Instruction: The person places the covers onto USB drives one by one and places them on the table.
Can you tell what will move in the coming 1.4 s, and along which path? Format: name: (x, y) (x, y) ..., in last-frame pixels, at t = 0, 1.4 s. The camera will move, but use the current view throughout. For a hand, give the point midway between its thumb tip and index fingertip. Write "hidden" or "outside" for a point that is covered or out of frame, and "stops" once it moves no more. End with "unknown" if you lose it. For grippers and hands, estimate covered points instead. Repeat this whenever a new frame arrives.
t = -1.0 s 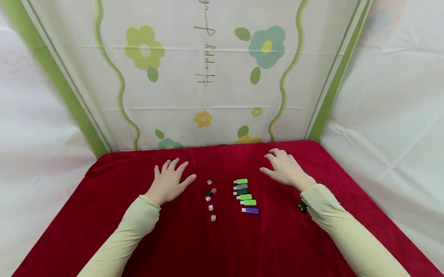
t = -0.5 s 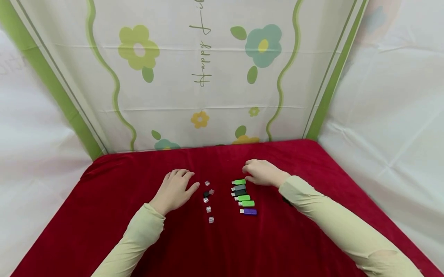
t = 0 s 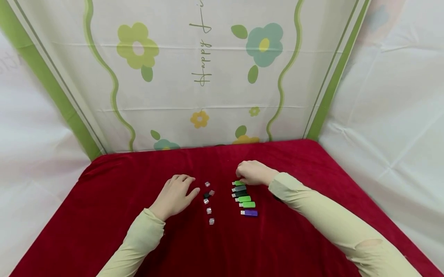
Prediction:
light green USB drive: (239, 183) (240, 169)

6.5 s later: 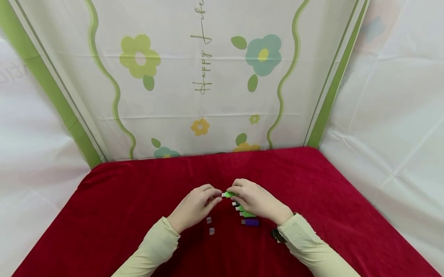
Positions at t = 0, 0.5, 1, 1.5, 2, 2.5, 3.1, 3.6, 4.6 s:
light green USB drive: (228, 195) (227, 196) (227, 199) (227, 198) (225, 199) (227, 197) (228, 192) (233, 184) (232, 187)
clear USB cap: (223, 195) (222, 196) (221, 199) (220, 198) (220, 198) (221, 197) (222, 193) (229, 185) (228, 188)
left hand: (221, 201) (221, 202) (221, 203) (220, 203) (220, 205) (221, 203) (215, 202) (209, 203) (209, 208)
right hand: (229, 199) (228, 201) (228, 203) (228, 203) (227, 203) (227, 201) (228, 196) (235, 188) (240, 195)

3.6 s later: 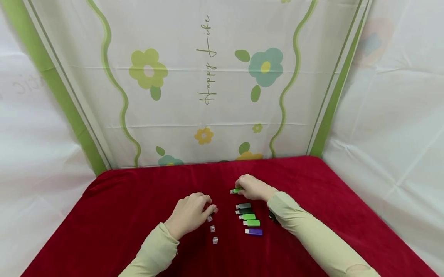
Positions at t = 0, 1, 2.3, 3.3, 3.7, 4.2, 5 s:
right hand: (238, 194) (242, 202) (245, 203) (244, 203) (241, 205) stops

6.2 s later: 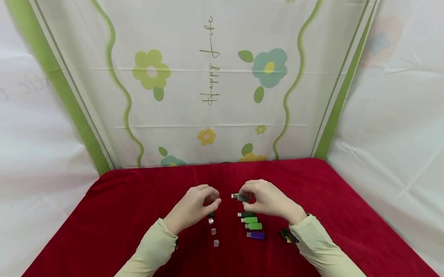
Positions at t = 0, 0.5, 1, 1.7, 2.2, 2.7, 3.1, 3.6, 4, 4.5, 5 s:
gray USB drive: (243, 199) (241, 198) (240, 197) (237, 200) (234, 202) stops
clear USB cap: (219, 198) (218, 196) (219, 198) (220, 201) (221, 203) stops
left hand: (219, 203) (219, 200) (220, 202) (221, 205) (222, 206) stops
right hand: (244, 204) (243, 204) (241, 203) (237, 206) (234, 208) (234, 208) (234, 209) (235, 210) (234, 210) (232, 210) (230, 209)

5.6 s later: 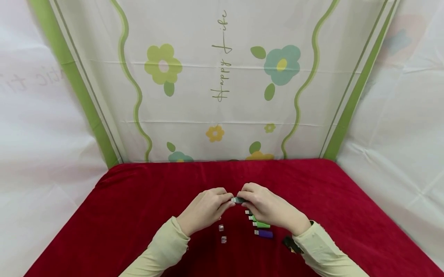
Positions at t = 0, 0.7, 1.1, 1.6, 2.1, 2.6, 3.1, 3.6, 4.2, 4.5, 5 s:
gray USB drive: (240, 200) (240, 201) (248, 194) (246, 197) stops
clear USB cap: (234, 199) (234, 201) (242, 194) (241, 197) stops
left hand: (234, 206) (232, 207) (226, 205) (224, 207) (223, 210) (222, 211) (220, 210) (220, 211) stops
right hand: (242, 206) (242, 206) (250, 199) (251, 201) (250, 200) (251, 200) (254, 203) (259, 213) (259, 210) (256, 208) (255, 210)

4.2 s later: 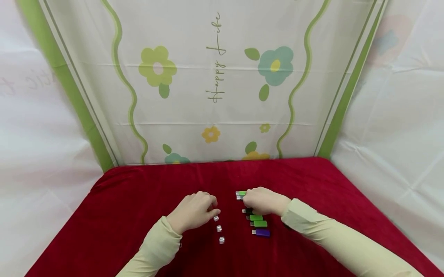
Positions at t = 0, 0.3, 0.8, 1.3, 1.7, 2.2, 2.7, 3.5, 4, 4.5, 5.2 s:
black USB drive: (249, 211) (249, 211) (246, 207) (246, 198) (250, 200) stops
left hand: (216, 213) (217, 214) (217, 214) (217, 214) (217, 215) (207, 209) (212, 207) (217, 214) (217, 216) (215, 215) (223, 215)

